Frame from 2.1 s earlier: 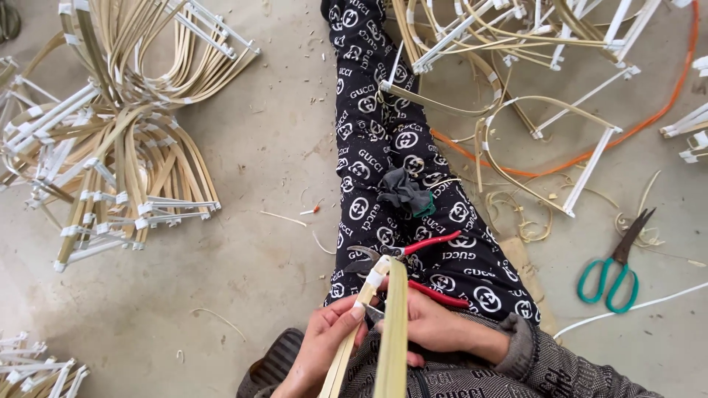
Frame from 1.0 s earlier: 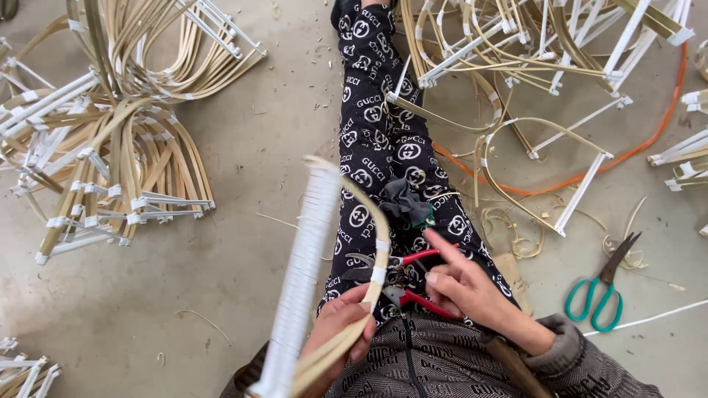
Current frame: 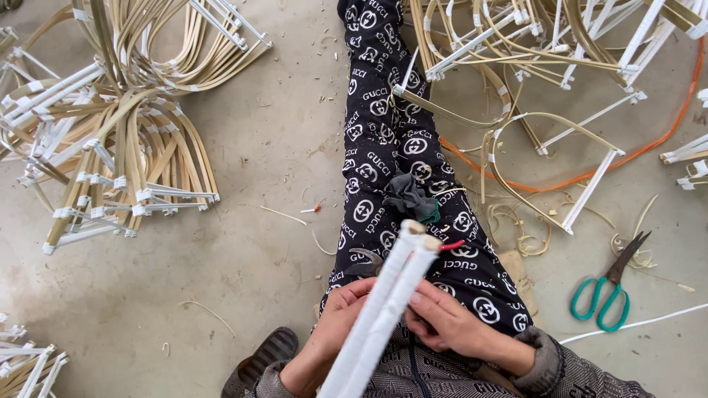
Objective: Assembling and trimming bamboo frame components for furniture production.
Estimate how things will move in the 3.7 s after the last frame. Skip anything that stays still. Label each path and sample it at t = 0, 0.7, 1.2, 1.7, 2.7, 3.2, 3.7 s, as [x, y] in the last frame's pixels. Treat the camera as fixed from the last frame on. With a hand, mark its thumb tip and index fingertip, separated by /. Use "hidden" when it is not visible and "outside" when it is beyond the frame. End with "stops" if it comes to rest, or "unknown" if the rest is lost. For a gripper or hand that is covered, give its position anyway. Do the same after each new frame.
bamboo arch frame with white crossbar: [374, 310] [364, 308] [381, 313] [390, 332] [390, 349] [364, 338] [366, 231]
wooden-handled knife: [476, 363] [398, 305] [391, 313] [384, 321] [390, 327] hidden hidden
left hand: [380, 295]/[391, 287] [371, 306]/[386, 301] [366, 314]/[382, 308] [363, 321]/[376, 314] [353, 340]/[365, 328] [361, 335]/[371, 325] [377, 305]/[391, 284]
right hand: [416, 303]/[393, 290] [394, 317]/[382, 291] [391, 327]/[379, 315] [387, 336]/[379, 307] [386, 345]/[371, 320] [394, 342]/[379, 315] [406, 323]/[390, 285]

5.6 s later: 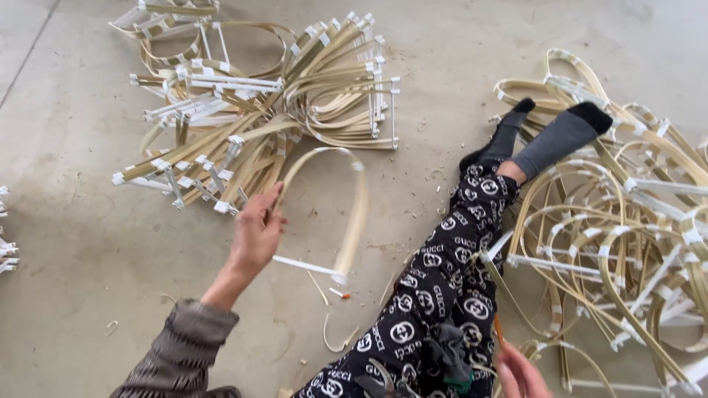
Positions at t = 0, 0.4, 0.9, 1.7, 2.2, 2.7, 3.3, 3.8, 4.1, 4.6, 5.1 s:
red-handled pruning shears: [387, 387] [387, 387] [387, 387] [497, 390] [577, 397] outside outside [475, 393] [501, 377] [448, 360] outside
bamboo arch frame with white crossbar: [315, 216] [413, 309] [405, 346] outside outside outside outside outside [432, 384] outside outside
left hand: [276, 211]/[279, 180] [374, 321]/[379, 266] [435, 344]/[459, 345] [419, 355]/[434, 351] [436, 392]/[452, 392] outside/[461, 393] outside [413, 353]/[427, 341] [381, 321]/[387, 284] outside [464, 389]/[480, 384]

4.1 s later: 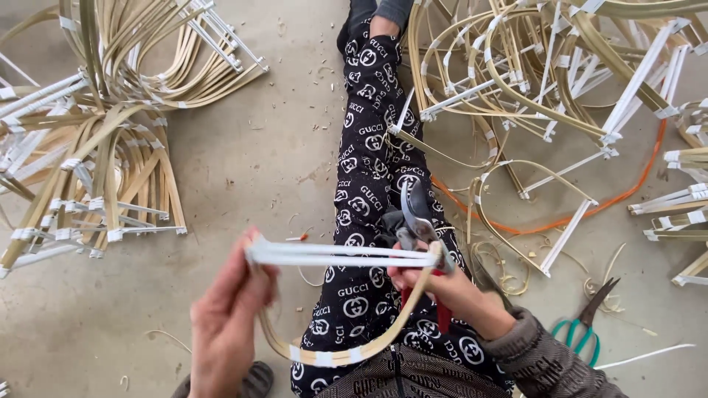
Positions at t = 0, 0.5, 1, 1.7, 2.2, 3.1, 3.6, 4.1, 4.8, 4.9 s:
red-handled pruning shears: [427, 243] [383, 255] [494, 262] [393, 317] [393, 317] [393, 317] [393, 317] [384, 318] [411, 270] [405, 276]
bamboo arch frame with white crossbar: [343, 296] [404, 335] [398, 332] [339, 247] [391, 251] [453, 49] stops
bamboo arch frame with white crossbar: hidden hidden hidden hidden hidden hidden [188, 261] [222, 276] [263, 344] [310, 345]
bamboo arch frame with white crossbar: hidden hidden hidden hidden hidden hidden [242, 257] [273, 275] [236, 239] [236, 239]
left hand: [255, 277]/[250, 237] [408, 306]/[420, 277] [379, 281]/[394, 267] [258, 230]/[263, 208] [332, 319]/[303, 236] [178, 220]/[154, 235] [184, 239]/[184, 227] [209, 267]/[205, 243] [286, 272]/[290, 250] [315, 285]/[327, 264]
right hand: [407, 279]/[394, 258] [374, 302]/[364, 289] [473, 259]/[482, 219] [407, 316]/[389, 284] [408, 280]/[392, 260] [539, 183]/[521, 155] [392, 261]/[379, 245] [404, 347]/[378, 278] [403, 299]/[400, 272] [401, 299]/[402, 270]

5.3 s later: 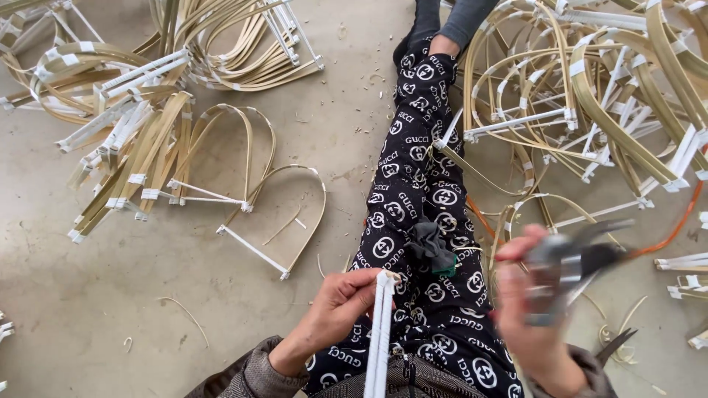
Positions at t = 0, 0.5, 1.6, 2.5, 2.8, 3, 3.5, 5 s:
red-handled pruning shears: [564, 271] [451, 293] [465, 267] [427, 301] [435, 300] [441, 298] [497, 275] [438, 290]
bamboo arch frame with white crossbar: [378, 337] [386, 341] [365, 302] [336, 292] [330, 293] [325, 296] [369, 336] [376, 333]
left hand: [382, 290]/[399, 281] [386, 289]/[404, 279] [310, 246]/[315, 215] [325, 257]/[316, 237] [313, 261]/[306, 250] [309, 250]/[307, 243] [371, 275]/[387, 259] [359, 276]/[372, 259]
right hand: [498, 279]/[513, 250] [450, 310]/[448, 263] [440, 296]/[431, 269] [412, 326]/[398, 302] [418, 326]/[407, 301] [425, 324]/[414, 299] [472, 285]/[485, 247] [432, 306]/[444, 285]

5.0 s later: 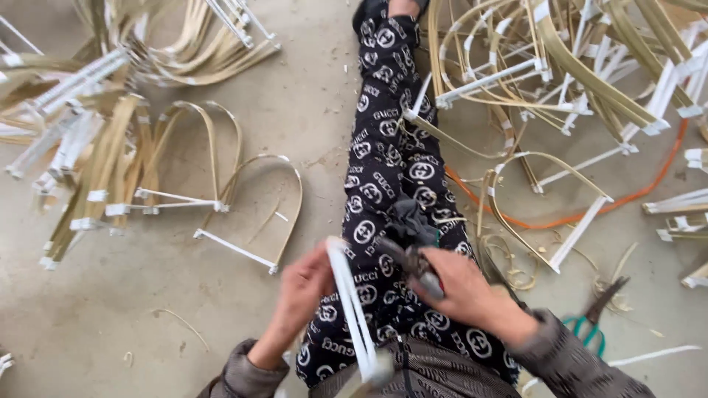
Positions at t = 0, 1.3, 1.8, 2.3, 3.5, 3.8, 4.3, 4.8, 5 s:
red-handled pruning shears: [415, 268] [379, 308] [393, 291] [417, 273] [413, 309] [412, 303] [431, 251] [403, 256] [413, 271]
bamboo arch frame with white crossbar: [254, 212] [290, 245] [232, 328] [355, 345] [368, 352] [376, 353] [318, 297] [356, 336] [362, 339]
left hand: [332, 267]/[344, 247] [252, 288]/[272, 278] [287, 270]/[304, 250] [351, 290]/[368, 278] [373, 307]/[392, 293] [375, 305]/[391, 293] [259, 267]/[258, 232] [356, 288]/[362, 260] [370, 284]/[383, 271]
right hand: [411, 285]/[422, 261] [394, 339]/[378, 270] [411, 320]/[395, 258] [418, 284]/[416, 239] [425, 329]/[405, 272] [415, 311]/[407, 279] [411, 285]/[400, 261] [381, 287]/[375, 265] [396, 296]/[395, 262]

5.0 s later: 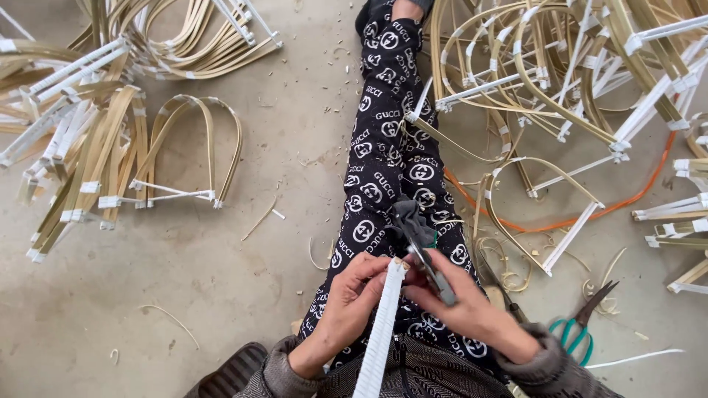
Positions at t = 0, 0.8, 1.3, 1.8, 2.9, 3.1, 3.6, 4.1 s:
red-handled pruning shears: [429, 268] [429, 289] [431, 305] [427, 298] [378, 302] stops
bamboo arch frame with white crossbar: [378, 332] [397, 341] [396, 349] [398, 348] [335, 250] [377, 209] hidden hidden
bamboo arch frame with white crossbar: [196, 153] [196, 153] [196, 153] [196, 153] [196, 153] [196, 153] [195, 159] [281, 168]
bamboo arch frame with white crossbar: [177, 150] [177, 150] [177, 150] [177, 150] [177, 150] [177, 150] [174, 160] [250, 189]
left hand: [387, 278]/[400, 266] [386, 291]/[400, 281] [394, 302]/[409, 286] [391, 299]/[408, 284] [270, 224]/[274, 203] [269, 213]/[250, 195] [201, 199]/[204, 162] [243, 199]/[243, 185]
right hand: [411, 292]/[411, 258] [450, 302]/[432, 262] [443, 321]/[422, 272] [433, 308]/[425, 277] [392, 304]/[380, 266] [452, 241]/[445, 218] [424, 285]/[415, 248] [403, 317]/[389, 260]

